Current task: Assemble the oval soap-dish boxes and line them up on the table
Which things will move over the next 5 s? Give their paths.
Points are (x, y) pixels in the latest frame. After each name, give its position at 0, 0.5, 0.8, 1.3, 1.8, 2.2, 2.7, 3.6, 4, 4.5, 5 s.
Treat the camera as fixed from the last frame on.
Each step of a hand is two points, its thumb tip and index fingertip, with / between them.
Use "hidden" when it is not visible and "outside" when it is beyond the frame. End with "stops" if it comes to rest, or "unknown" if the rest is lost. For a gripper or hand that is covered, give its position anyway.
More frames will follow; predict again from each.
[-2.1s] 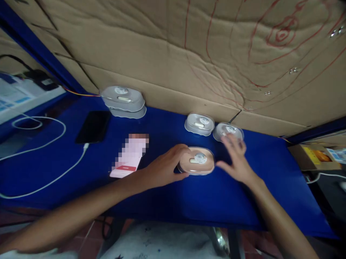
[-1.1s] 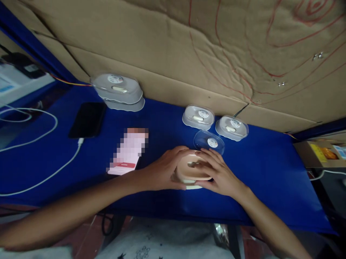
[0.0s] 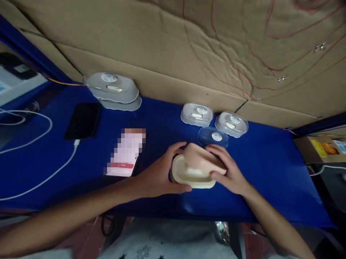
peach oval soap-dish tray: (204, 160) (191, 167) (193, 167) (191, 163) (191, 161) (190, 161) (194, 158) (258, 139) (231, 125) stops
clear oval lid with sticker: (213, 137) (213, 137) (213, 137) (209, 145) (193, 159) (192, 159) (197, 155) (260, 137) (232, 122) stops
cream oval soap-dish base: (193, 173) (190, 171) (193, 167) (191, 165) hidden hidden hidden hidden hidden hidden hidden
gray oval soap-dish tray: (197, 115) (197, 115) (197, 115) (197, 115) (197, 115) (197, 115) (197, 115) (193, 163) (198, 164) (197, 166) (195, 163)
clear oval lid with sticker: (197, 112) (197, 112) (197, 112) (197, 112) (197, 112) (197, 112) (197, 112) (194, 161) (200, 162) (199, 164) (214, 138)
left hand: (191, 191)/(185, 142) (188, 194)/(189, 143) (186, 191)/(190, 148) (183, 183)/(186, 146) (185, 182)/(188, 142) (185, 181)/(188, 143) (186, 170)/(187, 139) (181, 175)/(190, 157) (186, 176)/(195, 153) (186, 178)/(190, 147) (189, 174)/(188, 142)
right hand: (211, 172)/(206, 149) (194, 186)/(189, 164) (204, 183)/(197, 156) (216, 158)/(211, 141) (199, 180)/(199, 156) (199, 179)/(200, 155) (200, 177)/(203, 150) (259, 150)/(267, 137) (213, 159)/(216, 134) (201, 175)/(199, 151) (206, 167)/(200, 150)

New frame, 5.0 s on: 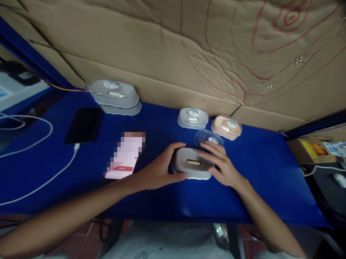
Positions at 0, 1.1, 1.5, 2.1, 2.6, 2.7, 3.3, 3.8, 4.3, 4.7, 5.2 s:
gray oval soap-dish tray: (193, 164) (196, 160) (188, 163) (185, 167) (183, 162) (183, 163) (185, 164) (236, 155) (242, 134) (229, 127) (229, 127)
clear oval lid with sticker: (209, 140) (209, 140) (209, 140) (208, 142) (191, 157) (189, 158) (191, 162) (237, 153) (243, 132) (230, 125) (230, 125)
cream oval soap-dish base: (193, 165) (186, 170) (186, 166) (185, 167) hidden hidden hidden hidden hidden hidden hidden
gray oval soap-dish tray: (193, 119) (193, 119) (193, 119) (193, 119) (193, 119) (193, 119) (193, 119) (195, 120) (184, 151) (189, 157) (191, 164)
clear oval lid with sticker: (193, 116) (193, 116) (193, 116) (193, 116) (193, 116) (193, 116) (193, 116) (195, 117) (185, 148) (189, 155) (199, 139)
left hand: (187, 176)/(186, 145) (189, 183)/(182, 138) (188, 187)/(182, 139) (188, 179)/(181, 143) (189, 178)/(182, 140) (189, 180)/(184, 141) (189, 185)/(187, 142) (191, 130)/(194, 114) (178, 160)/(184, 146) (181, 172)/(186, 146) (182, 179)/(185, 149)
right hand: (204, 169)/(198, 153) (202, 175)/(196, 156) (190, 186)/(184, 164) (209, 153)/(210, 137) (198, 175)/(196, 152) (196, 178)/(195, 154) (193, 184)/(194, 158) (242, 168)/(245, 153) (244, 144)/(248, 131) (195, 173)/(190, 153) (200, 169)/(195, 151)

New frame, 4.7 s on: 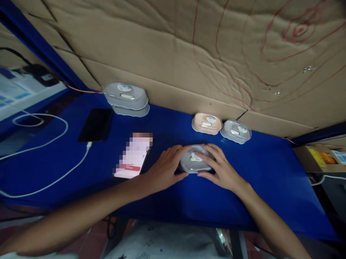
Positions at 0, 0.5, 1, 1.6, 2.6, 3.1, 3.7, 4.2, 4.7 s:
peach oval soap-dish tray: (207, 124) (207, 124) (207, 124) (207, 124) (207, 124) (207, 124) (207, 124) (210, 125) (196, 162)
clear oval lid with sticker: (207, 122) (207, 122) (207, 122) (207, 122) (207, 122) (207, 122) (207, 122) (210, 122) (196, 160)
gray oval soap-dish tray: (195, 160) (196, 166) (208, 155) (216, 150) (195, 162) (192, 158) (193, 162) (212, 161) (256, 143)
clear oval lid with sticker: (196, 158) (205, 142) (209, 141) (209, 141) (208, 142) (203, 150) (197, 160) (213, 159) (257, 141)
cream oval soap-dish base: hidden (197, 167) (194, 175) (197, 172) (195, 164) (193, 159) hidden hidden hidden
left hand: (186, 174)/(193, 148) (188, 181)/(193, 151) (191, 196)/(194, 150) (193, 190)/(191, 153) (192, 178)/(190, 144) (192, 172)/(187, 140) (192, 181)/(192, 145) (207, 136)/(213, 121) (187, 173)/(200, 161)
right hand: (201, 176)/(197, 155) (206, 172)/(202, 154) (212, 166)/(206, 159) (228, 150)/(214, 151) (209, 164)/(207, 145) (212, 166)/(209, 145) (198, 181)/(201, 154) (218, 174)/(218, 156) (260, 153)/(264, 141)

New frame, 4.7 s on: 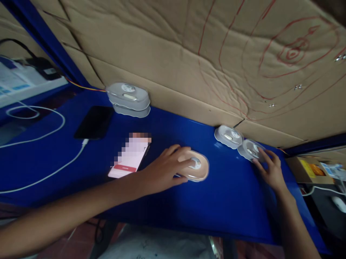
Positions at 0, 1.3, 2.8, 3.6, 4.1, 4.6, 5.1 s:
peach oval soap-dish tray: (192, 166) (194, 167) (197, 169) (193, 162) (191, 165) (187, 165) (185, 166)
clear oval lid with sticker: (193, 164) (209, 150) (209, 150) (197, 159) (195, 163) (192, 165) (190, 164)
cream oval soap-dish base: hidden (189, 184) (194, 170) hidden hidden hidden hidden
gray oval soap-dish tray: (251, 150) (220, 135) stops
clear oval lid with sticker: (252, 148) (220, 133) stops
left hand: (183, 177)/(197, 165) (182, 198)/(194, 154) (190, 176)/(189, 150) (192, 180)/(188, 146) (192, 188)/(190, 148) (192, 192)/(192, 149) (193, 186)/(190, 148)
right hand: (255, 161)/(258, 149) (201, 183)/(197, 169) (211, 162)/(214, 145) (202, 181)/(204, 160) (200, 187)/(203, 164) (202, 184)/(203, 167) (198, 188)/(201, 165)

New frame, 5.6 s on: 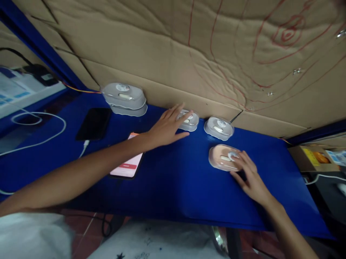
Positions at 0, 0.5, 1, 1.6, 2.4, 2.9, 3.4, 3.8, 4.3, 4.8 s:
peach oval soap-dish tray: (225, 158) (235, 137) (211, 124) stops
clear oval lid with sticker: (226, 156) (235, 135) (211, 122) stops
gray oval soap-dish tray: (187, 121) (194, 175) (190, 163) (191, 163) (218, 140) (190, 160) (189, 163) (187, 154) (185, 156) (194, 153)
clear oval lid with sticker: (188, 119) (197, 174) (193, 160) (204, 139) (204, 139) (204, 139) (206, 141) (203, 143) (189, 153) (195, 151)
cream oval soap-dish base: hidden hidden hidden (191, 164) (201, 164) (186, 163) (189, 164) (187, 155) hidden hidden
left hand: (187, 135)/(191, 115) (186, 187)/(201, 173) (185, 179)/(192, 148) (188, 176)/(188, 147) (184, 165)/(188, 151) (188, 177)/(181, 137) (188, 168)/(184, 146) (188, 166)/(178, 139) (188, 173)/(183, 141) (182, 159)/(176, 132)
right hand: (233, 171)/(233, 157) (238, 147)/(238, 134) (194, 182)/(190, 159) (197, 175)/(194, 158) (233, 142)/(217, 142) (195, 181)/(190, 162) (209, 155)/(210, 137) (212, 158)/(208, 142) (196, 174)/(198, 151) (199, 167)/(200, 150)

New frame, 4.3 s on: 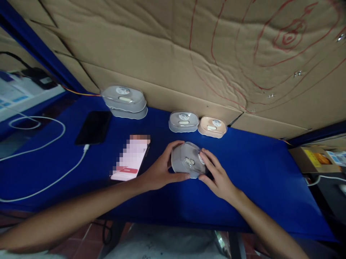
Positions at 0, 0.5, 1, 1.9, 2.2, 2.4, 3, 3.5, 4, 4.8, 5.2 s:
gray oval soap-dish tray: (188, 160) (197, 157) (199, 155) (235, 135) (217, 129) (210, 127) stops
clear oval lid with sticker: (192, 158) (197, 155) (200, 153) (236, 133) (218, 127) (210, 124) stops
gray oval soap-dish tray: (184, 122) (184, 122) (184, 122) (185, 125) (189, 164) (195, 170) (195, 171) (199, 159) (224, 144) (196, 161) (194, 160)
clear oval lid with sticker: (184, 119) (184, 119) (184, 119) (186, 123) (193, 163) (199, 169) (214, 147) (225, 151) stops
cream oval soap-dish base: hidden hidden hidden hidden hidden hidden (194, 171) (193, 176) (193, 156) (191, 165) (192, 163)
left hand: (191, 178)/(185, 144) (184, 163)/(178, 136) (186, 168)/(184, 143) (181, 133)/(184, 120) (180, 173)/(190, 159) (190, 185)/(197, 157) (186, 184)/(193, 151) (191, 190)/(190, 145) (185, 151)/(192, 152) (193, 181)/(187, 141) (192, 179)/(187, 140)
right hand: (199, 178)/(200, 155) (201, 171)/(202, 153) (205, 169)/(205, 152) (238, 143)/(241, 131) (222, 140)/(226, 125) (202, 172)/(202, 145) (210, 162)/(209, 145) (201, 175)/(198, 161) (232, 154)/(217, 146) (201, 179)/(198, 161) (203, 178)/(197, 159)

